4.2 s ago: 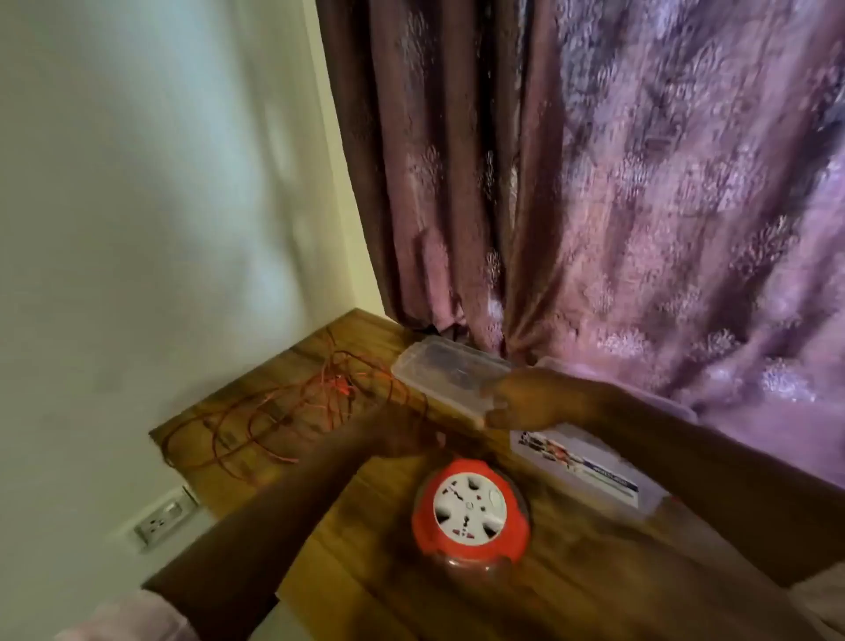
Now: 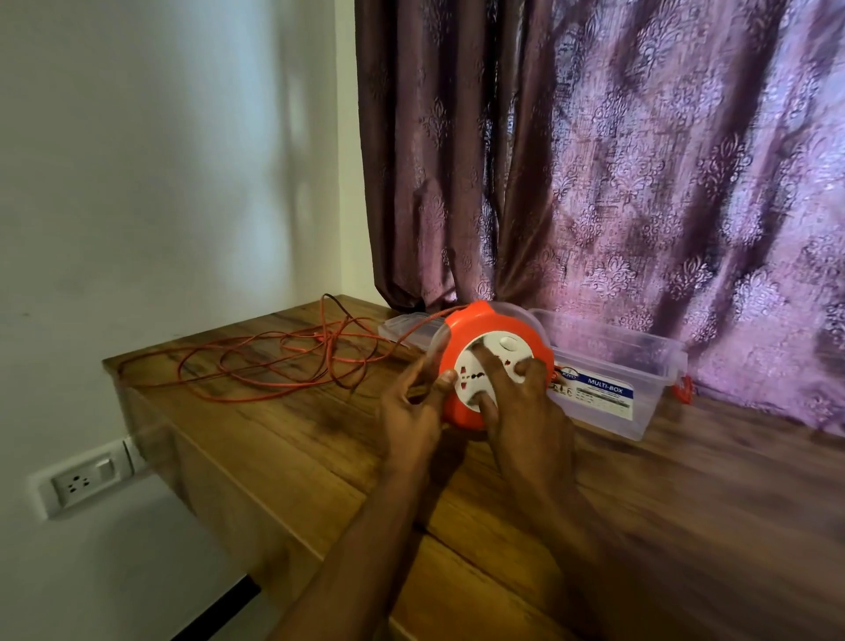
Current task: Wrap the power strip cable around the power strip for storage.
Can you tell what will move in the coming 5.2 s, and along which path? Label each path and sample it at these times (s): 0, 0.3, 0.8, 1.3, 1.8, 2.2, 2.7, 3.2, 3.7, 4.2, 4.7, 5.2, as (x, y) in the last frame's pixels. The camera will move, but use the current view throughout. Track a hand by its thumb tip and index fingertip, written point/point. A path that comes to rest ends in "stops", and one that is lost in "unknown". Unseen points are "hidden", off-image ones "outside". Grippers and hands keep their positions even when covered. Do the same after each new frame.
right hand: (481, 388)/(484, 337) (481, 379)/(515, 339) (484, 418)/(464, 357) (477, 385)/(508, 337) (476, 416)/(463, 361) (483, 381)/(506, 335) (483, 415)/(449, 359) (478, 396)/(476, 341) (486, 404)/(478, 349) (482, 417)/(458, 364) (482, 380)/(509, 340) (483, 411)/(463, 357)

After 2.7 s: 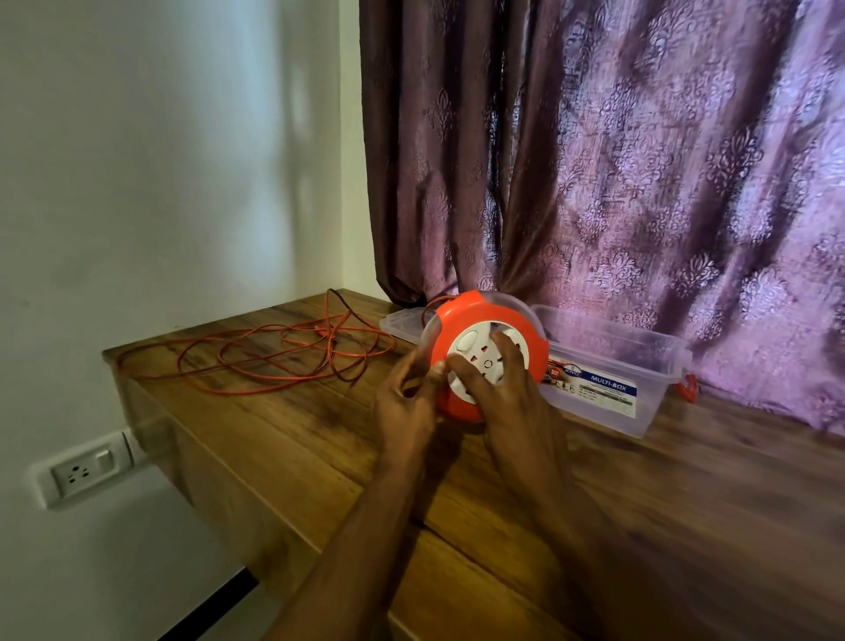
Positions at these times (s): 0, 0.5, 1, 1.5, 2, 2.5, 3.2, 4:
round orange and white power strip reel: (486, 357) (492, 360) (482, 358) (490, 359) (496, 362) (493, 363) (490, 364) (501, 369)
left hand: (445, 360)/(431, 336) (451, 364)/(435, 342) (447, 357)/(427, 341) (446, 361)/(428, 338) (456, 364)/(444, 342) (449, 362)/(435, 340) (451, 360)/(431, 342) (459, 369)/(444, 347)
right hand: (486, 411)/(452, 354) (481, 391)/(480, 336) (488, 400)/(481, 344) (484, 413)/(461, 359) (485, 376)/(513, 336) (486, 407)/(466, 352) (490, 380)/(507, 341) (479, 376)/(518, 347)

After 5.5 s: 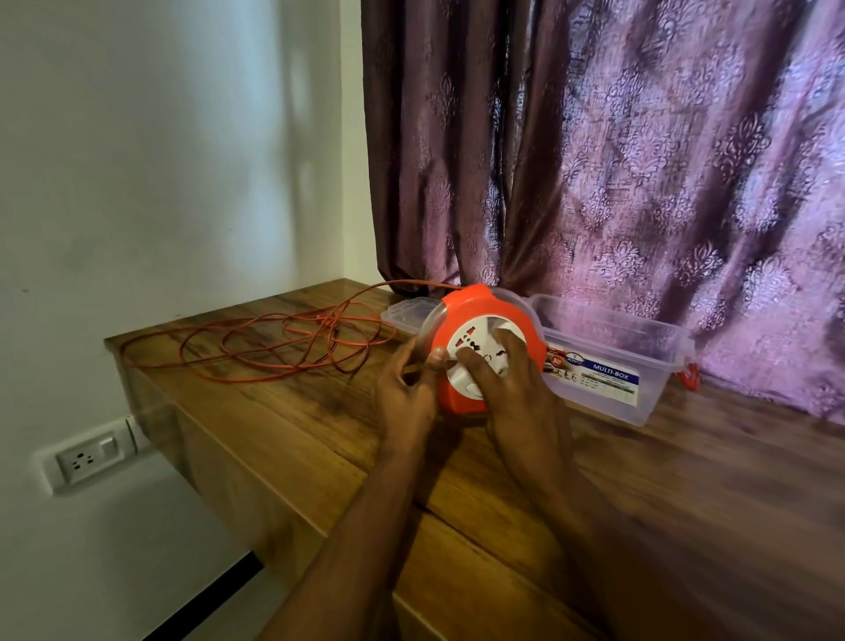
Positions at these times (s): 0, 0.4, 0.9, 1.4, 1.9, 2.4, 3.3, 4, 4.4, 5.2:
round orange and white power strip reel: (483, 350) (484, 351) (489, 352) (473, 345) (488, 351) (478, 349) (490, 355) (489, 352) (500, 362) (519, 354)
orange power cable with plug: (287, 338) (287, 338) (287, 338) (287, 338) (287, 338) (287, 338) (287, 338) (287, 338) (287, 338) (308, 350)
left hand: (440, 345)/(420, 331) (443, 346)/(421, 330) (445, 349)/(428, 331) (429, 341)/(413, 329) (444, 349)/(433, 330) (437, 346)/(426, 333) (447, 351)/(436, 338) (445, 348)/(431, 333) (462, 354)/(448, 337) (400, 358)/(410, 343)
right hand: (488, 408)/(463, 349) (478, 404)/(458, 356) (474, 376)/(487, 324) (495, 402)/(474, 344) (477, 381)/(479, 328) (488, 384)/(481, 338) (492, 363)/(509, 333) (497, 396)/(465, 340) (481, 365)/(520, 339) (502, 353)/(540, 327)

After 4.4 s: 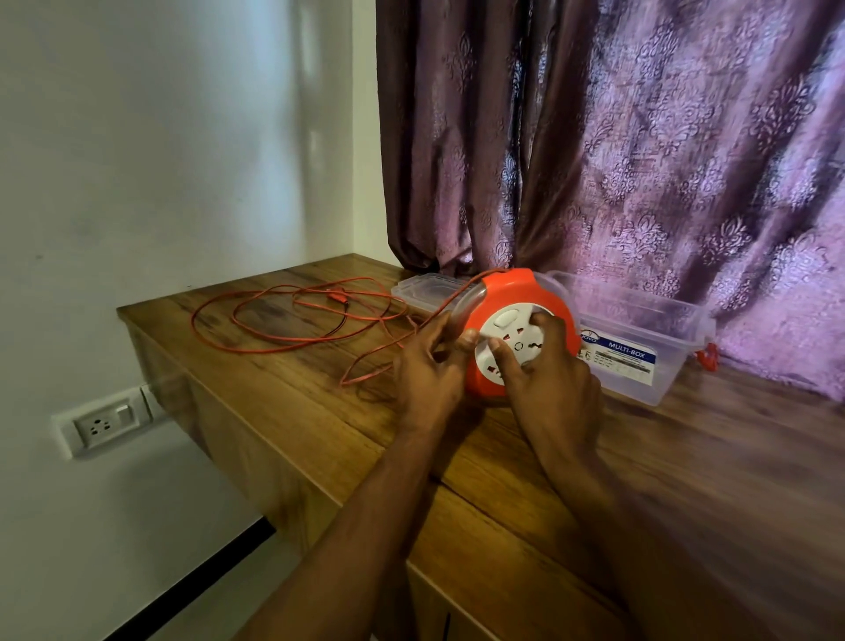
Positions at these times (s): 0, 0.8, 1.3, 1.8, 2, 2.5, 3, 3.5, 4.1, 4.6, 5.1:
round orange and white power strip reel: (515, 336) (535, 329) (534, 321) (540, 323) (539, 324) (536, 325) (527, 330) (530, 334) (516, 342) (500, 331) (504, 333)
orange power cable with plug: (310, 325) (327, 312) (325, 316) (329, 316) (326, 312) (325, 312) (324, 311) (317, 312) stops
left hand: (477, 327)/(462, 310) (414, 329)/(424, 314) (413, 382)/(400, 367) (364, 337)/(354, 309) (342, 319)/(359, 298) (311, 310)/(313, 344) (326, 316)/(296, 305) (483, 373)/(480, 310) (477, 337)/(478, 323) (464, 325)/(464, 311) (462, 327)/(463, 317)
right hand: (496, 338)/(536, 313) (518, 326)/(557, 301) (520, 321)/(559, 295) (525, 323)/(565, 298) (527, 324)/(565, 299) (520, 326)/(558, 299) (507, 332)/(545, 302) (508, 334)/(546, 305) (501, 334)/(535, 317) (501, 357)/(505, 314) (482, 352)/(501, 303)

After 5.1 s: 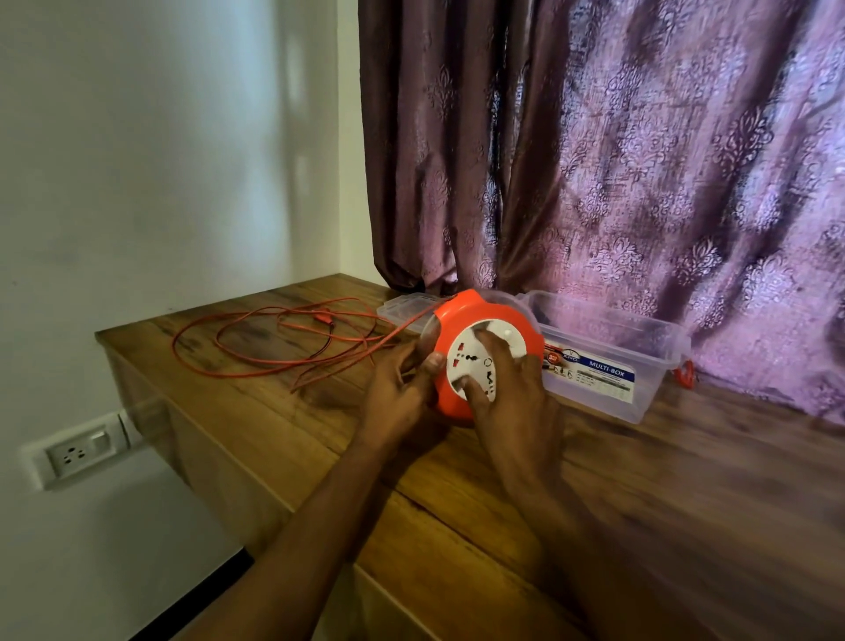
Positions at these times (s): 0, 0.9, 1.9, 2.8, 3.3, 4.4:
left hand: (443, 350)/(444, 340) (430, 346)/(431, 331) (432, 348)/(433, 333) (431, 343)/(432, 322) (436, 347)/(437, 334) (431, 347)/(433, 333)
right hand: (464, 374)/(481, 326) (485, 390)/(458, 333) (483, 394)/(458, 340) (471, 400)/(442, 354) (465, 379)/(472, 326) (473, 386)/(461, 333)

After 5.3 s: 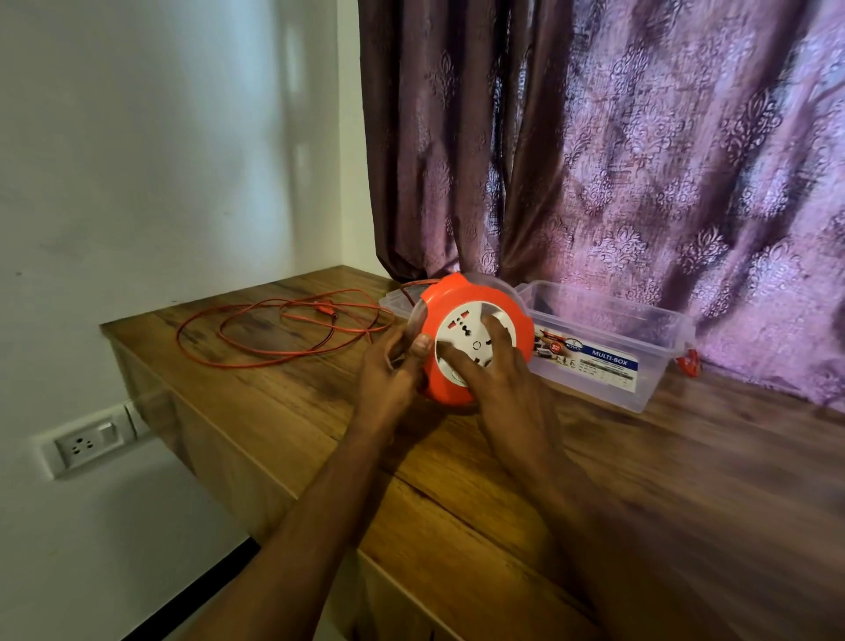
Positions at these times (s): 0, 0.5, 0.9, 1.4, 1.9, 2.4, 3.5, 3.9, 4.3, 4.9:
round orange and white power strip reel: (473, 341) (483, 351) (487, 352) (475, 344) (483, 349) (473, 342) stops
left hand: (428, 332)/(431, 318) (443, 338)/(444, 324) (446, 343)/(447, 324) (430, 336)/(435, 324) (440, 340)/(441, 328) (428, 333)/(434, 322) (439, 336)/(442, 325) (432, 333)/(434, 325) (430, 334)/(435, 321) (441, 337)/(439, 320)
right hand: (474, 387)/(445, 341) (463, 371)/(480, 319) (467, 354)/(504, 331) (477, 388)/(446, 341) (464, 370)/(479, 318) (481, 362)/(495, 320) (468, 358)/(492, 315) (470, 366)/(483, 318) (489, 386)/(455, 324) (465, 362)/(500, 317)

